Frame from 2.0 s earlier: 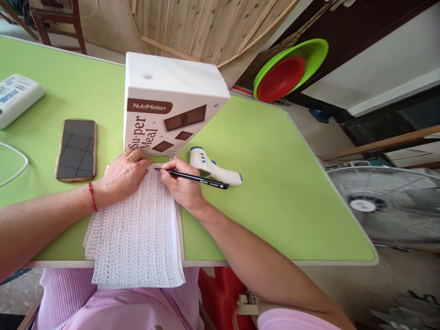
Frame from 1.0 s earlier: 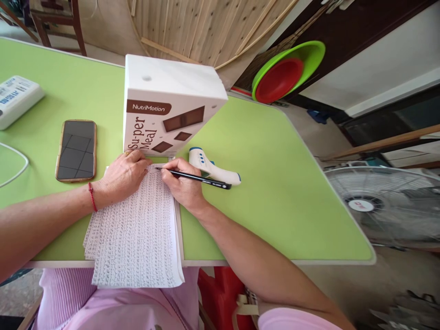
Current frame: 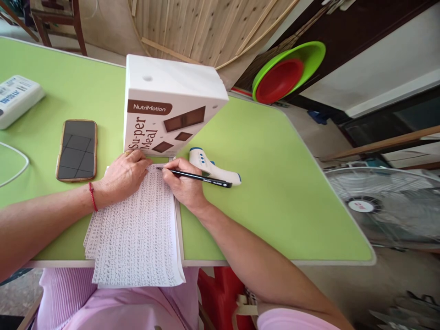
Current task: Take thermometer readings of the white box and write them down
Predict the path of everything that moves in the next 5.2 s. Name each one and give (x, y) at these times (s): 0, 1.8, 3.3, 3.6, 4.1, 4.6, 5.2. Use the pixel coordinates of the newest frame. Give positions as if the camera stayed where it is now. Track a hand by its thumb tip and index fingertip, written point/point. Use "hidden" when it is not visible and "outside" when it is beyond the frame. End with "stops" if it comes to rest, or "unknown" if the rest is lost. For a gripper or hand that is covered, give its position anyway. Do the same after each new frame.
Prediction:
white NutriMotion box: (170, 105) (167, 109) stops
black pen: (196, 176) (138, 199) stops
white and blue infrared thermometer: (212, 169) (212, 169) (172, 180) (172, 179) (172, 179) (174, 178) (174, 174)
left hand: (146, 168)/(150, 166) (139, 145)/(124, 111) (132, 140)/(129, 120) stops
right hand: (163, 170)/(163, 172) (167, 183)/(157, 185) (160, 194)/(169, 190) (161, 194)/(172, 189) (159, 192)/(172, 191) (160, 191)/(172, 191) (157, 188)/(168, 187)

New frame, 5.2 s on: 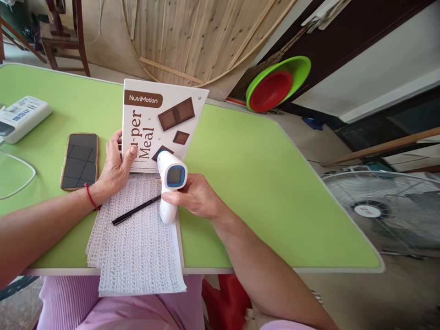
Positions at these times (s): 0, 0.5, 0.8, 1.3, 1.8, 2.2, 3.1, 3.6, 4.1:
black pen: (139, 208) (139, 208) (139, 208) (139, 208) (139, 209) (169, 192) (194, 184) stops
white and blue infrared thermometer: (171, 182) (176, 181) (187, 175) (200, 172) (205, 173) stops
left hand: (134, 152)/(128, 133) (136, 156)/(126, 130) (135, 156)/(124, 128) (143, 164)/(135, 150) (141, 175)/(150, 173) (144, 176)/(152, 172) (146, 178)/(153, 175) (146, 177)/(154, 172) (147, 176)/(149, 180)
right hand: (156, 195)/(166, 195) (165, 194)/(172, 193) (192, 188)/(185, 177) (208, 181)/(201, 174) (160, 197)/(155, 197) (183, 182)/(179, 188) (162, 180)/(166, 185) stops

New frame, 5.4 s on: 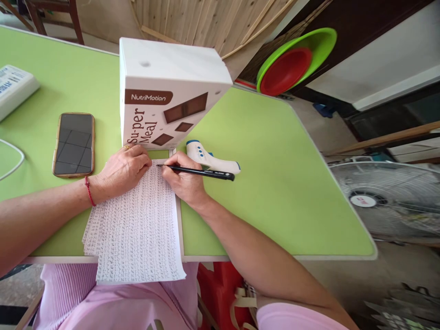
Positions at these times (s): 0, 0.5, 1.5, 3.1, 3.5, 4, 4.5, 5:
white NutriMotion box: (168, 93) (168, 93) (168, 93) (170, 98) (172, 102) (171, 103) (168, 102) (168, 100)
black pen: (197, 171) (199, 171) (199, 169) (141, 191) stops
white and blue infrared thermometer: (210, 159) (210, 159) (210, 159) (199, 157) (210, 165) (209, 173) (184, 165) (185, 165)
left hand: (147, 162)/(148, 167) (147, 162)/(148, 167) (147, 162)/(148, 167) (136, 142)/(124, 103) (135, 138)/(132, 112) (134, 133)/(131, 114) (142, 138)/(134, 115) (141, 138)/(136, 115)
right hand: (165, 167)/(169, 172) (165, 167)/(168, 172) (165, 166)/(168, 172) (209, 170)/(200, 156) (215, 181)/(203, 167) (200, 193)/(201, 184) (172, 181)/(173, 172) (169, 181)/(177, 173)

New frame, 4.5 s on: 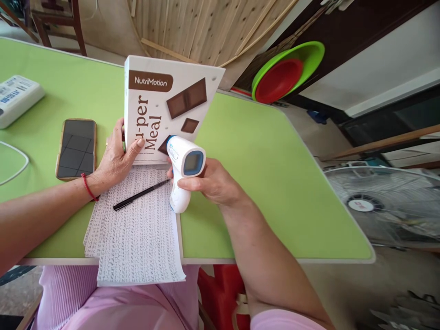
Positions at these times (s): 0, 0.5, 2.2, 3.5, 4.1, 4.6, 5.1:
black pen: (142, 193) (142, 193) (142, 193) (164, 185) (203, 164) (204, 172) (198, 176)
white and blue infrared thermometer: (183, 169) (183, 168) (184, 173) (215, 163) stops
handwritten paper sheets: (136, 225) (136, 225) (136, 225) (136, 225) (135, 228) (136, 237) (134, 235)
left hand: (143, 142)/(136, 121) (142, 143)/(137, 121) (144, 148)/(135, 119) (147, 163)/(158, 159) (146, 166)/(152, 164) (143, 171)/(148, 173) (147, 170)/(148, 171)
right hand: (172, 184)/(172, 175) (168, 184)/(176, 176) (173, 187)/(172, 176) (184, 182)/(183, 188) (168, 165)/(168, 163) (165, 166)/(168, 168) (162, 169)/(164, 173)

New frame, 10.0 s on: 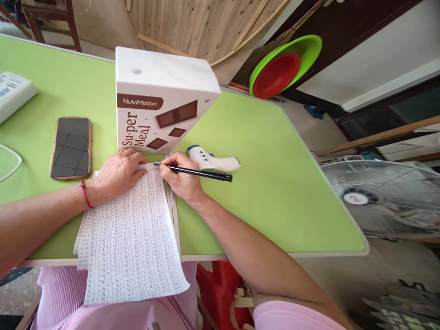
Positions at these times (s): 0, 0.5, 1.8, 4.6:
black pen: (195, 171) (195, 171) (142, 185) (141, 186)
white and blue infrared thermometer: (210, 160) (210, 160) (210, 160) (175, 160)
right hand: (159, 165)/(162, 169) (159, 165)/(162, 168) (171, 176)/(163, 180) (163, 172)/(168, 170)

